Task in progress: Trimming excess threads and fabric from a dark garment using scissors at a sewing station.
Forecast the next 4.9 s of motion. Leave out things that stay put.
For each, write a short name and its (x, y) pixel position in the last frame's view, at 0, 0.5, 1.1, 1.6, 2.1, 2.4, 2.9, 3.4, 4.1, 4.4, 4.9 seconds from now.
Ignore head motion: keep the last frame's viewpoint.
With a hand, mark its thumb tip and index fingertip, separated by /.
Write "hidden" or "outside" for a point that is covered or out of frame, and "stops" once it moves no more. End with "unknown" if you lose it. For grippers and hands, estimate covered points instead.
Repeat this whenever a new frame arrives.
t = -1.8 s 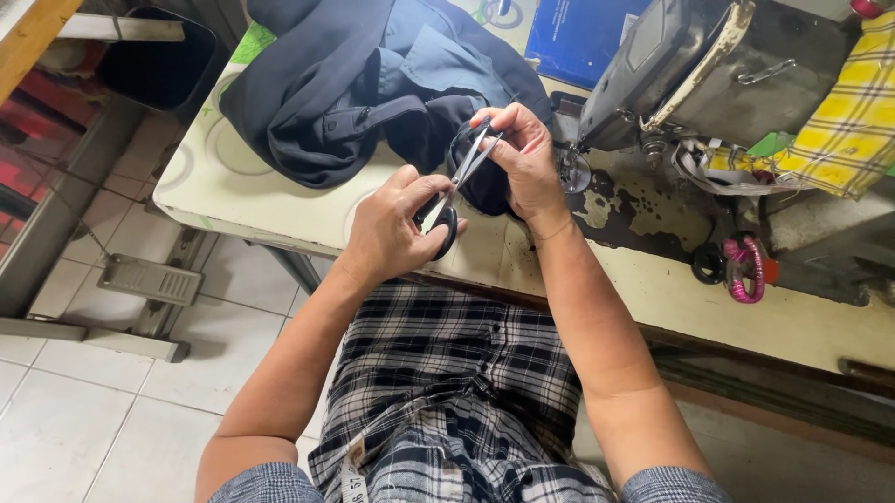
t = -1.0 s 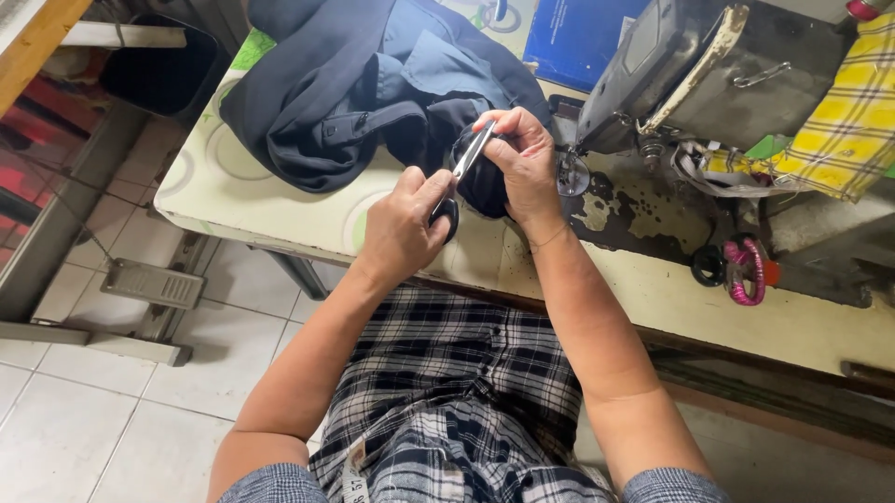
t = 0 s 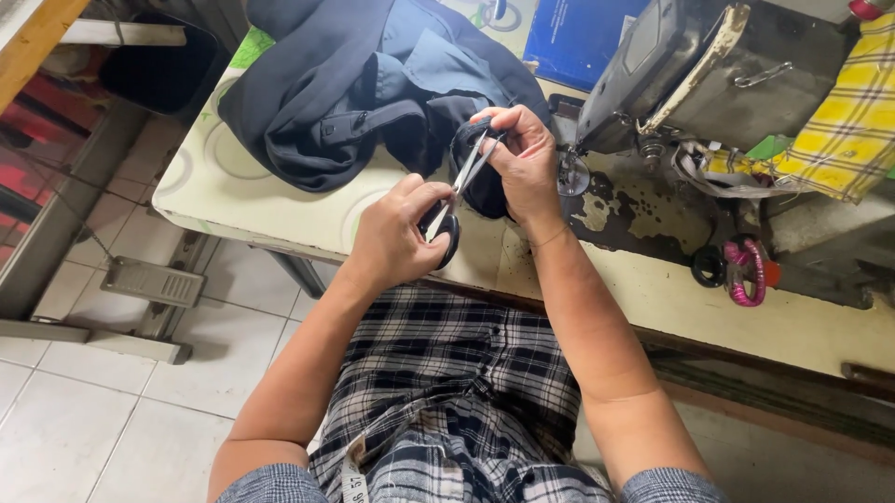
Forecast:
black-handled scissors: (454, 194) (453, 194) (453, 194) (453, 190) (362, 222) (341, 229) stops
left hand: (446, 236)/(454, 197) (445, 233)/(456, 196) (441, 232)/(454, 198) (440, 228)/(455, 189) (351, 245)/(352, 221) (397, 210)/(389, 187) (461, 150)/(449, 151) (475, 163)/(478, 171) (498, 139)/(469, 143) (470, 133)/(466, 150) (478, 155)/(480, 161)
right hand: (472, 138)/(492, 133) (471, 139)/(488, 135) (469, 141)/(487, 137) (459, 150)/(479, 144) (471, 133)/(481, 119) (460, 140)/(469, 127) (465, 136)/(461, 129) (479, 142)/(467, 140) (490, 128)/(476, 120) (482, 128)/(467, 114) (480, 146)/(464, 135)

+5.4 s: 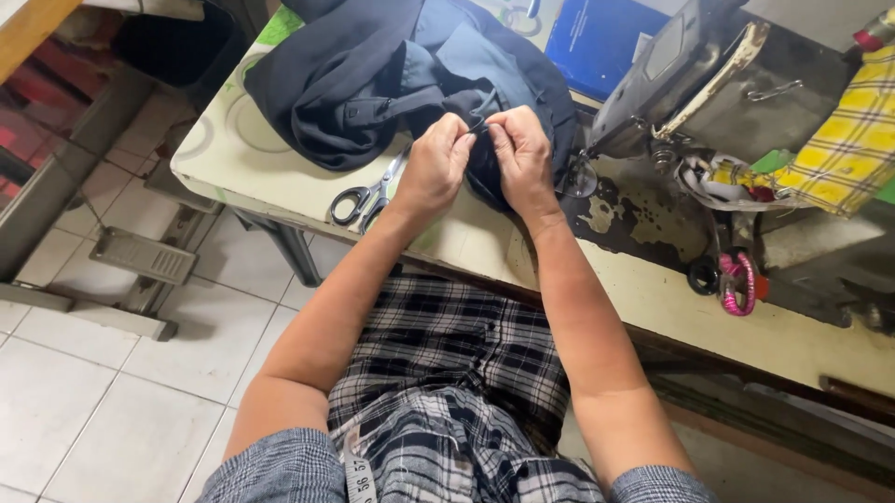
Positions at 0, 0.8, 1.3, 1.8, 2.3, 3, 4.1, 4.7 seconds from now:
black-handled scissors: (376, 190) (376, 190) (386, 186) (395, 183) (366, 198) (479, 176) stops
left hand: (471, 133)/(466, 143) (479, 123)/(468, 134) (431, 166)/(423, 146) (382, 203)/(374, 184) (342, 227)/(349, 207) (467, 226)/(465, 176) (474, 223)/(465, 174) (474, 222)/(467, 175)
right hand: (495, 122)/(486, 120) (496, 127)/(500, 139) (484, 131)/(493, 130) stops

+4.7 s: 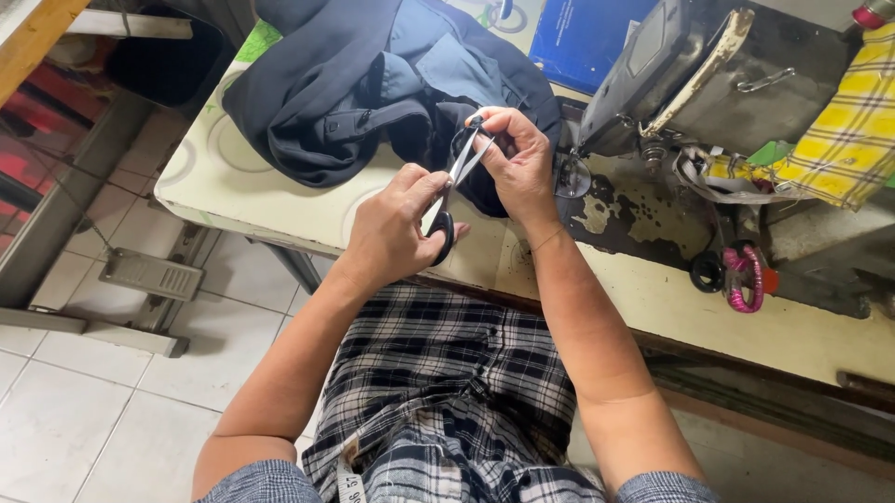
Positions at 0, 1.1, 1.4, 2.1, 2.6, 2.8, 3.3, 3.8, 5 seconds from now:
black-handled scissors: (449, 191) (453, 177) (449, 173) (429, 135) (444, 140) (417, 126) (415, 119) (439, 204) (440, 196)
left hand: (461, 229)/(450, 182) (439, 213)/(451, 170) (439, 207)/(448, 162) (459, 156)/(443, 139) (466, 167)/(455, 155) (443, 148)/(428, 135) (454, 142)/(433, 135) (468, 244)/(438, 218) (464, 234)/(440, 208)
right hand: (470, 134)/(479, 133) (481, 132)/(487, 135) (475, 136)/(482, 140) (468, 142)/(461, 128) (479, 136)/(471, 135) (474, 138)/(471, 139) (471, 142)/(473, 148) (464, 142)/(465, 142) (464, 144)/(463, 144)

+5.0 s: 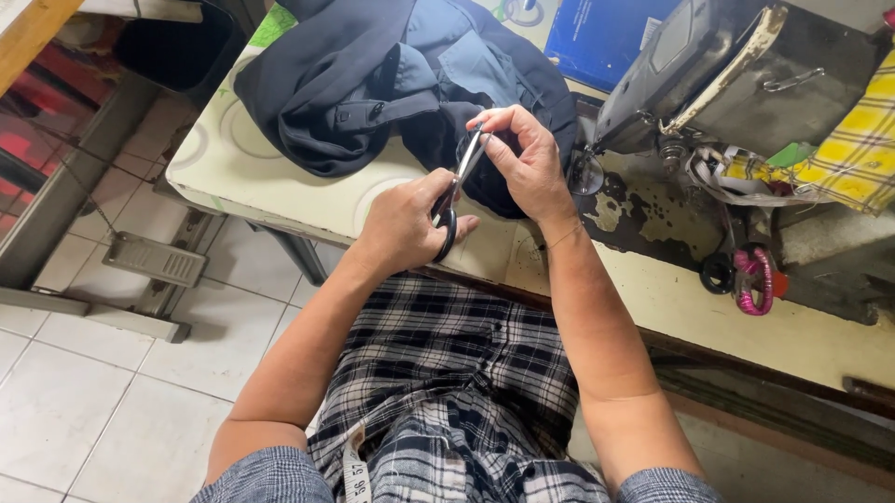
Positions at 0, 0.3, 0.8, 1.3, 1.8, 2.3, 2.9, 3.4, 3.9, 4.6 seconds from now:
black-handled scissors: (456, 186) (459, 182) (459, 181) (369, 209) (367, 201) (367, 201) (367, 201) (367, 201) (367, 201) (379, 204)
left hand: (477, 226)/(453, 199) (456, 211)/(456, 194) (453, 207)/(454, 186) (386, 248)/(350, 211) (503, 173)/(470, 159) (473, 139)/(473, 139) (489, 151)/(494, 148) (469, 143)/(469, 160) (460, 123)/(451, 144) (374, 226)/(365, 202)
right hand: (481, 134)/(480, 135) (483, 136)/(489, 140) (483, 141)/(490, 144) (499, 127)/(500, 119) (504, 148)/(488, 113) (479, 145)/(484, 120) (495, 141)/(485, 130) (492, 128)/(481, 128) (487, 131)/(482, 145) (487, 126)/(486, 134)

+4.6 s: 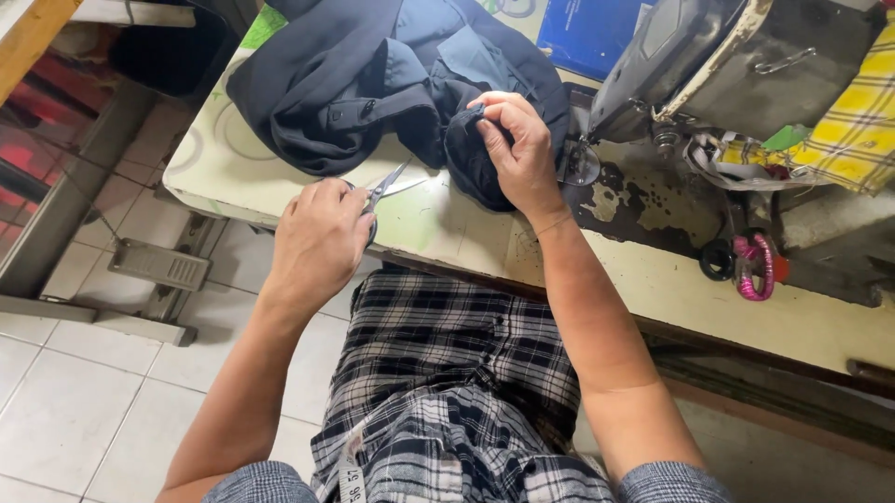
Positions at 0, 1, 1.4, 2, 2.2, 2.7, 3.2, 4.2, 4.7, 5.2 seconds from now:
black-handled scissors: (372, 197) (455, 190) (457, 187) (456, 181) (456, 178) (460, 173) (460, 175) (457, 167) (364, 219) (359, 210)
left hand: (369, 220)/(360, 197) (464, 224)/(456, 191) (452, 228)/(454, 180) (451, 222)/(453, 178) (450, 217)/(452, 173) (457, 211)/(458, 168) (457, 213)/(458, 170) (450, 207)/(452, 164) (365, 250)/(351, 223) (484, 156)/(458, 137)
right hand: (478, 115)/(477, 124) (481, 117)/(480, 128) (483, 118)/(480, 127) (483, 120)/(478, 127) (480, 122)/(477, 128) (488, 122)/(482, 131) (487, 122)/(481, 125) (466, 133)/(466, 136) (482, 123)/(484, 100) (471, 136)/(474, 103)

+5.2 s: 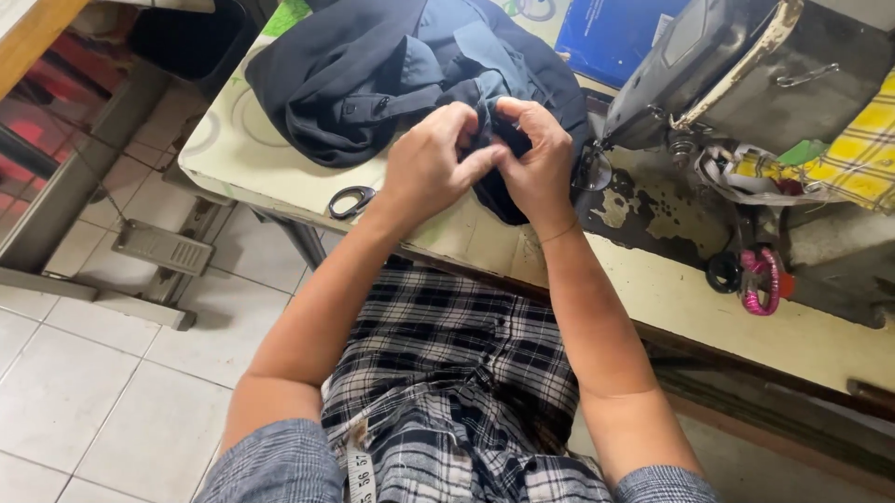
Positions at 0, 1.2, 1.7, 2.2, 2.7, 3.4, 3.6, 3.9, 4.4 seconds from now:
black-handled scissors: (369, 198) (369, 198) (369, 198) (369, 198) (369, 198) (369, 198) (369, 198) (387, 198) (380, 207)
left hand: (500, 155)/(476, 135) (496, 134)/(482, 135) (492, 126)/(475, 150) (486, 131)/(473, 152) (461, 111)/(464, 106) (466, 120)/(465, 126) (459, 141)/(468, 130) (378, 207)/(361, 200) (354, 227)/(357, 213)
right hand: (488, 135)/(494, 103) (487, 123)/(491, 113) (497, 127)/(498, 109) (496, 128)/(508, 113) (493, 120)/(490, 119) (483, 135)/(488, 137) (489, 129)/(494, 129) stops

